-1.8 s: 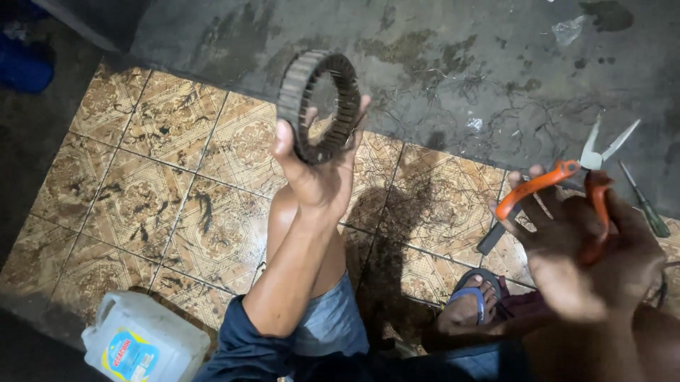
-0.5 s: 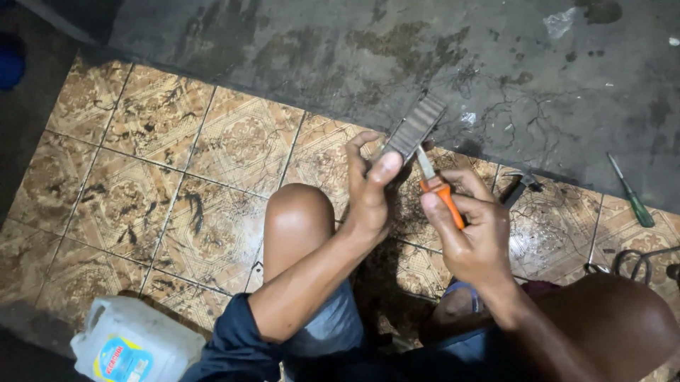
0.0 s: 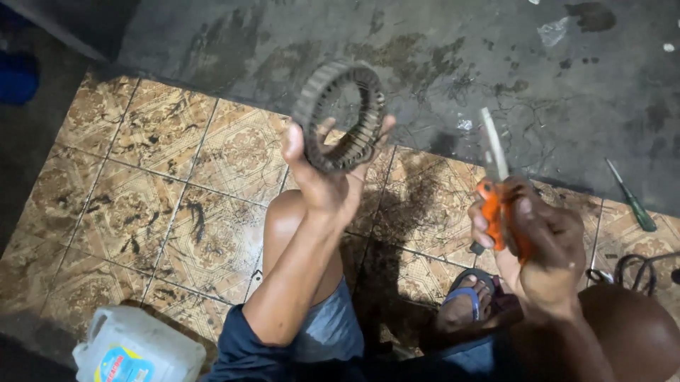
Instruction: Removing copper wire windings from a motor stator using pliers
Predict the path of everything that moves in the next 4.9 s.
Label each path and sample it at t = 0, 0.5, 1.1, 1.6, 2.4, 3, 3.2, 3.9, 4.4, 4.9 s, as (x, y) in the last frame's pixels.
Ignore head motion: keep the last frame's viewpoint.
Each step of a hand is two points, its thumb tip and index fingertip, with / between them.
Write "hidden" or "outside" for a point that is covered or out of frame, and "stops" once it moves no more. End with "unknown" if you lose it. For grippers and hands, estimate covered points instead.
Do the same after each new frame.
ring-shaped metal motor stator: (340, 116) (357, 126) (377, 128) (406, 127) (400, 136) (381, 132) (386, 138) (410, 155) (388, 136) (378, 128)
orange-handled needle-nose pliers: (499, 191) (414, 201) (417, 191) (423, 180) (423, 185) (421, 192) (417, 190) (418, 201) (461, 181) (425, 192)
left hand: (275, 121)/(326, 110) (325, 155)/(348, 101) (354, 169)/(347, 118) (383, 152)/(368, 127) (370, 154)/(364, 123) (327, 143)/(369, 114) (340, 161)/(359, 125) (361, 165)/(367, 139) (335, 154)/(363, 126) (339, 163)/(364, 117)
right hand: (521, 201)/(500, 210) (418, 220)/(420, 258) (417, 206)/(418, 241) (415, 194)/(432, 238) (422, 199)/(436, 241) (435, 201)/(405, 208) (421, 212)/(434, 258) (426, 196)/(434, 244) (481, 184)/(476, 238) (428, 215)/(420, 221)

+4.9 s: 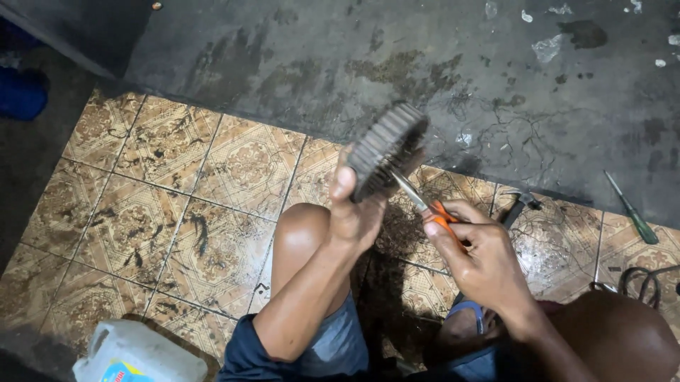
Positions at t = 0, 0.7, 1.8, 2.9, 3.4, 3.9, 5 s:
ring-shaped metal motor stator: (387, 151) (380, 148) (399, 158) (358, 144) (380, 151) (365, 146) (394, 164)
orange-handled needle-nose pliers: (430, 211) (445, 214) (430, 208) (466, 206) (419, 232) (409, 240) (473, 248)
left hand: (350, 182)/(374, 140) (324, 154)/(363, 138) (361, 182)/(371, 147) (321, 169)/(361, 122) (350, 182)/(356, 126) (325, 170)/(370, 126) (361, 191)/(338, 123)
right hand: (433, 234)/(426, 239) (464, 224)/(440, 244) (433, 223)/(441, 262) (489, 225)/(474, 240) (440, 237)/(408, 238) (447, 241)/(401, 245) (503, 252)/(453, 259)

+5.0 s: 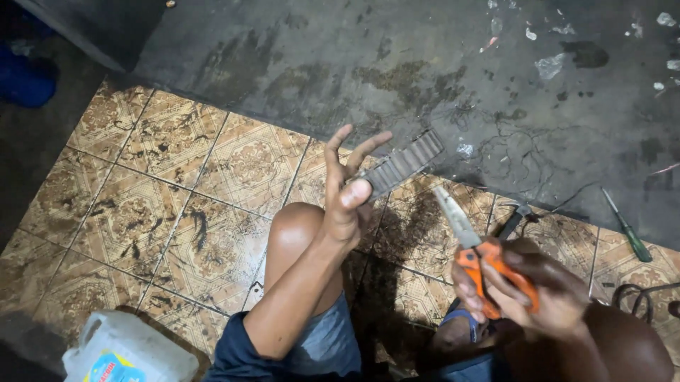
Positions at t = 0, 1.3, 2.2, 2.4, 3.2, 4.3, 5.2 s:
ring-shaped metal motor stator: (402, 166) (391, 159) (484, 291) (481, 298) (484, 270) (395, 172) (369, 159)
orange-handled needle-nose pliers: (478, 253) outside (520, 217) (511, 216) (592, 199) (480, 277) (402, 250)
left hand: (369, 191)/(347, 123) (371, 192)/(386, 143) (473, 338)/(477, 256) (466, 342)/(475, 270) (475, 315)/(472, 242) (386, 190)/(347, 170) (381, 180)/(314, 175)
right hand: (508, 258)/(458, 263) outside/(674, 208) (492, 253)/(500, 217) (493, 256)/(496, 234) (557, 252)/(563, 203) (517, 304)/(495, 300) (421, 253)/(389, 249)

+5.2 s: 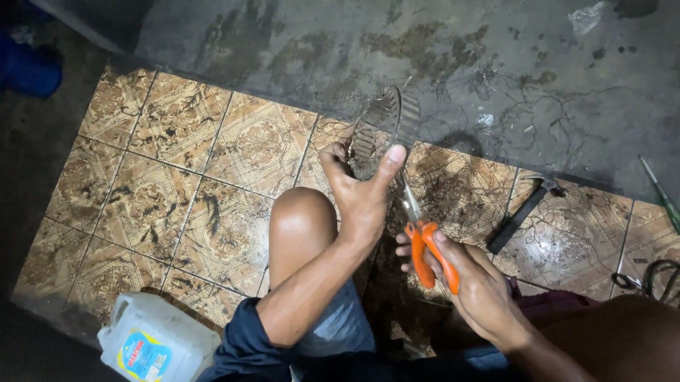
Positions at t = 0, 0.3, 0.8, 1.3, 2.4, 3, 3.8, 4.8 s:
ring-shaped metal motor stator: (385, 133) (391, 133) (389, 138) (409, 145) (505, 201) (496, 215) (492, 235) (520, 244)
orange-handled needle-nose pliers: (422, 231) (425, 232) (436, 227) (574, 184) (619, 175) (608, 184) (602, 213) (648, 213)
left hand: (397, 158)/(325, 152) (404, 158)/(356, 138) (391, 163)/(353, 144) (376, 158)/(401, 120) (449, 168)/(452, 184) (477, 164)/(463, 172) (536, 180)/(520, 175) (440, 67)/(442, 88)
right hand: (443, 235)/(408, 230) (447, 233)/(412, 237) (457, 225)/(423, 235) (592, 220)/(578, 218) (544, 193)/(574, 226) (534, 215)/(557, 240) (539, 234)/(558, 253) (566, 236)/(586, 269)

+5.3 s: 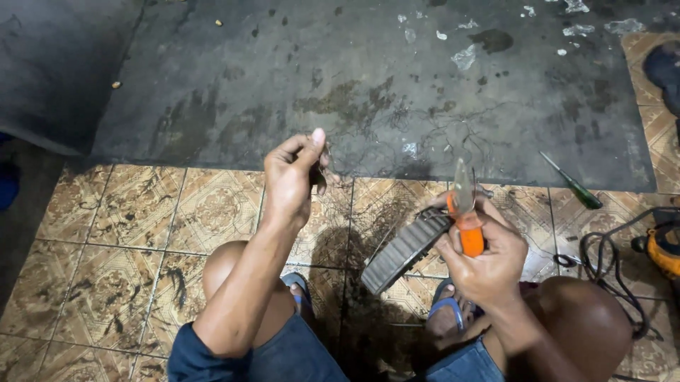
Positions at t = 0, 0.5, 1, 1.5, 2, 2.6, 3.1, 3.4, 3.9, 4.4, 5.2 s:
ring-shaped metal motor stator: (407, 251) (406, 260) (405, 261) (422, 266) (480, 261) (461, 273) (467, 268) (489, 258) (399, 289) (522, 219) outside
orange-handled needle-nose pliers: (465, 212) (449, 213) (442, 202) (443, 193) (434, 190) (453, 195) (448, 192) (438, 193) (407, 233) (558, 191) outside
left hand: (315, 132)/(321, 149) (348, 173)/(327, 164) (371, 216)/(377, 205) (374, 209)/(380, 195) (379, 208)/(383, 203) (388, 209)/(387, 212) (394, 220)/(396, 221) (373, 197)/(374, 212) (291, 135)/(289, 137) (352, 196)/(337, 168) (351, 240)/(349, 221)
right hand: (431, 231)/(453, 253) (426, 239)/(446, 248) (421, 233)/(434, 233) (410, 229)/(428, 234) (414, 230)/(419, 234) (419, 230)/(426, 225) (425, 232)/(429, 223) (426, 227)/(415, 214) (393, 257)/(402, 252) (591, 211)/(584, 194) outside

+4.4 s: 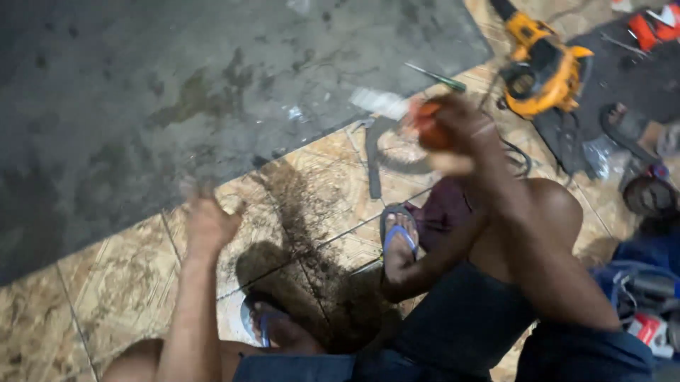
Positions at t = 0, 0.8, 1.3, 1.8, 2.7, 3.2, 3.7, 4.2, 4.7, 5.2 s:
ring-shaped metal motor stator: (404, 145) (555, 234) (564, 234) (542, 280) stops
orange-handled needle-nose pliers: (414, 114) (583, 217) (601, 216) (521, 218) stops
left hand: (244, 206)/(211, 185) (273, 243)/(261, 225) unknown
right hand: (446, 122)/(436, 107) (575, 234)/(585, 228) (603, 214)/(581, 231) (532, 182)/(538, 175) outside (277, 357)/(257, 304) (289, 278)/(307, 227) (299, 297)/(297, 279) (298, 268)/(304, 261) (334, 218)/(331, 241)

